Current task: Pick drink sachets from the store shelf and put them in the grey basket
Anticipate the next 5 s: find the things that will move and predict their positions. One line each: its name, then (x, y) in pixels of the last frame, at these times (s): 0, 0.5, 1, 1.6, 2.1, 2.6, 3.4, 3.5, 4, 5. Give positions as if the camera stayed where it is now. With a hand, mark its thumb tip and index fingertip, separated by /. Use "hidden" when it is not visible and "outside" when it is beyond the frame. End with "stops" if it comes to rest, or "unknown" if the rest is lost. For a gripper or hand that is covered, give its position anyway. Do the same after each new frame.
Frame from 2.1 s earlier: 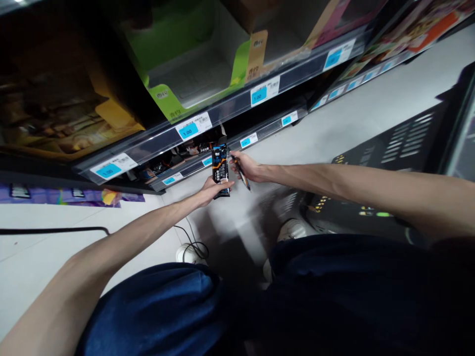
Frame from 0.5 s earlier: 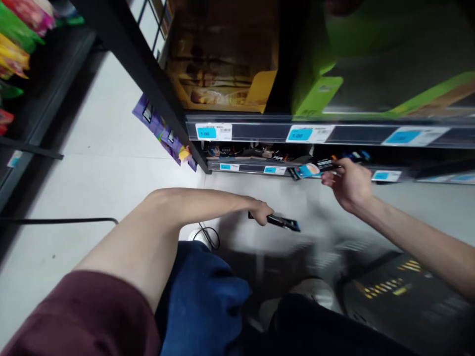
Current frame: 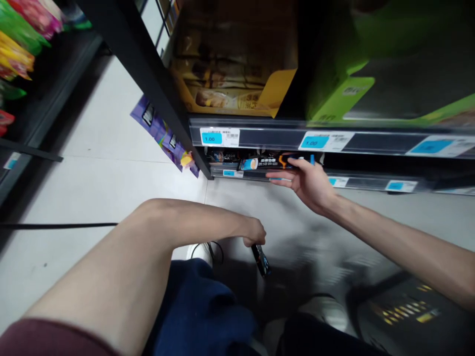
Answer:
black and blue drink sachet: (260, 258) (260, 257) (259, 254) (277, 232) (281, 199) (284, 199) (281, 196) (280, 197) (285, 200) (287, 198)
left hand: (245, 243)/(254, 243) (243, 240)/(251, 243) (243, 238)/(250, 242) (252, 228)/(262, 232) (287, 222)/(286, 216) (290, 218)/(283, 212) (293, 216)/(282, 207) (292, 216)/(279, 209) (293, 225)/(281, 215) (297, 215)/(281, 214)
right hand: (288, 159)/(287, 160) (253, 154)/(254, 153) (249, 162)/(239, 155) (283, 212)/(277, 214) (306, 189)/(300, 191) (299, 200)/(301, 186) (300, 188)/(310, 180) (299, 188)/(308, 180) (296, 202)/(299, 191) (296, 191)/(298, 191)

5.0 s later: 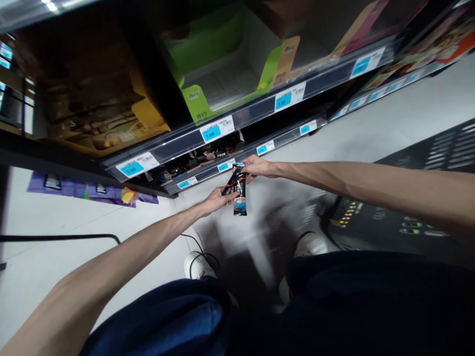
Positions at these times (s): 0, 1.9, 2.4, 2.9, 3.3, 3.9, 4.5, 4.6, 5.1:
black and blue drink sachet: (240, 189) (190, 169) hidden hidden hidden hidden hidden hidden hidden
black and blue drink sachet: (230, 184) (231, 229) (227, 231) (226, 230) (233, 205) (240, 185) stops
left hand: (241, 193)/(234, 198) (215, 226)/(219, 226) (213, 226)/(216, 225) (212, 225)/(216, 223) (231, 215)/(233, 216) (239, 198)/(234, 193) (247, 192)/(242, 193) stops
right hand: (235, 175)/(237, 174) (197, 169)/(195, 161) unknown

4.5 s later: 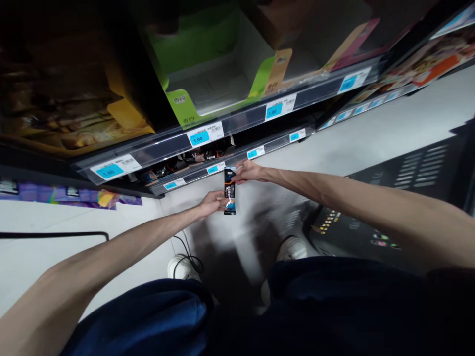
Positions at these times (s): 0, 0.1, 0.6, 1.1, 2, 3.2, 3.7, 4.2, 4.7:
left hand: (235, 199)/(230, 198) (233, 196)/(228, 196) (233, 197)/(228, 199) (229, 195)/(225, 197) (226, 192)/(222, 196) (228, 195)/(224, 197) (225, 195)/(223, 196) (225, 196)/(223, 196) (225, 200)/(223, 201)
right hand: (230, 183)/(233, 172) (230, 190)/(232, 181) (233, 198)/(234, 193) (226, 194)/(232, 194) (231, 193)/(232, 194) (234, 192)/(230, 190) (236, 197)/(231, 194) unknown

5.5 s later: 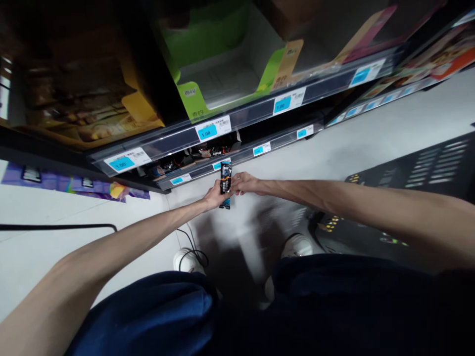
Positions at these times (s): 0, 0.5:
black and blue drink sachet: (226, 184) (228, 196)
left hand: (234, 193)/(225, 187) (230, 205)/(229, 196)

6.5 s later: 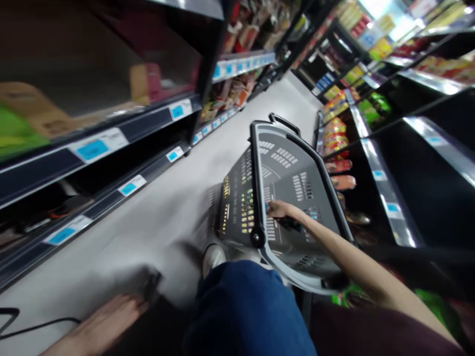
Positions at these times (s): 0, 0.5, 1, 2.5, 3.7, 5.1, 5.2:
black and blue drink sachet: hidden hidden (83, 299) (73, 260) (95, 269) (98, 274) (98, 273)

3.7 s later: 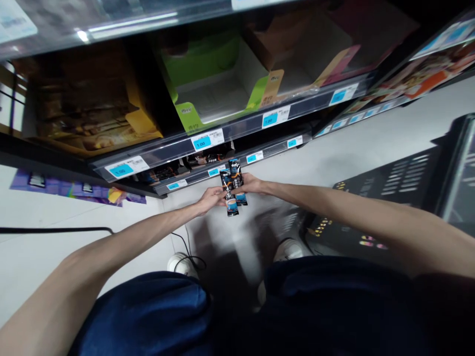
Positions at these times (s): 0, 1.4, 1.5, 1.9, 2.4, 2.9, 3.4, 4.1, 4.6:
black and blue drink sachet: (229, 193) (229, 196) (229, 196) (231, 194) (225, 197) (227, 196) (229, 195) (230, 210) (240, 217)
black and blue drink sachet: (237, 182) (237, 184) (237, 185) (239, 183) (237, 182) (240, 178) (241, 180) (248, 191) (240, 200)
left hand: (231, 191)/(228, 194) (233, 192)/(227, 198) (233, 193)/(226, 198) (234, 194)/(223, 193) (233, 198)/(230, 195) (234, 199)/(232, 195) (231, 210)/(227, 205) (223, 220)/(227, 215) (225, 218)/(228, 214)
right hand: (231, 194)/(231, 187) (233, 194)/(232, 189) (233, 195)/(231, 189) (233, 192)/(233, 188) (233, 193)/(233, 189) (232, 190)/(235, 185) (234, 189)/(236, 181) (251, 201)/(245, 194) (240, 210)/(238, 205)

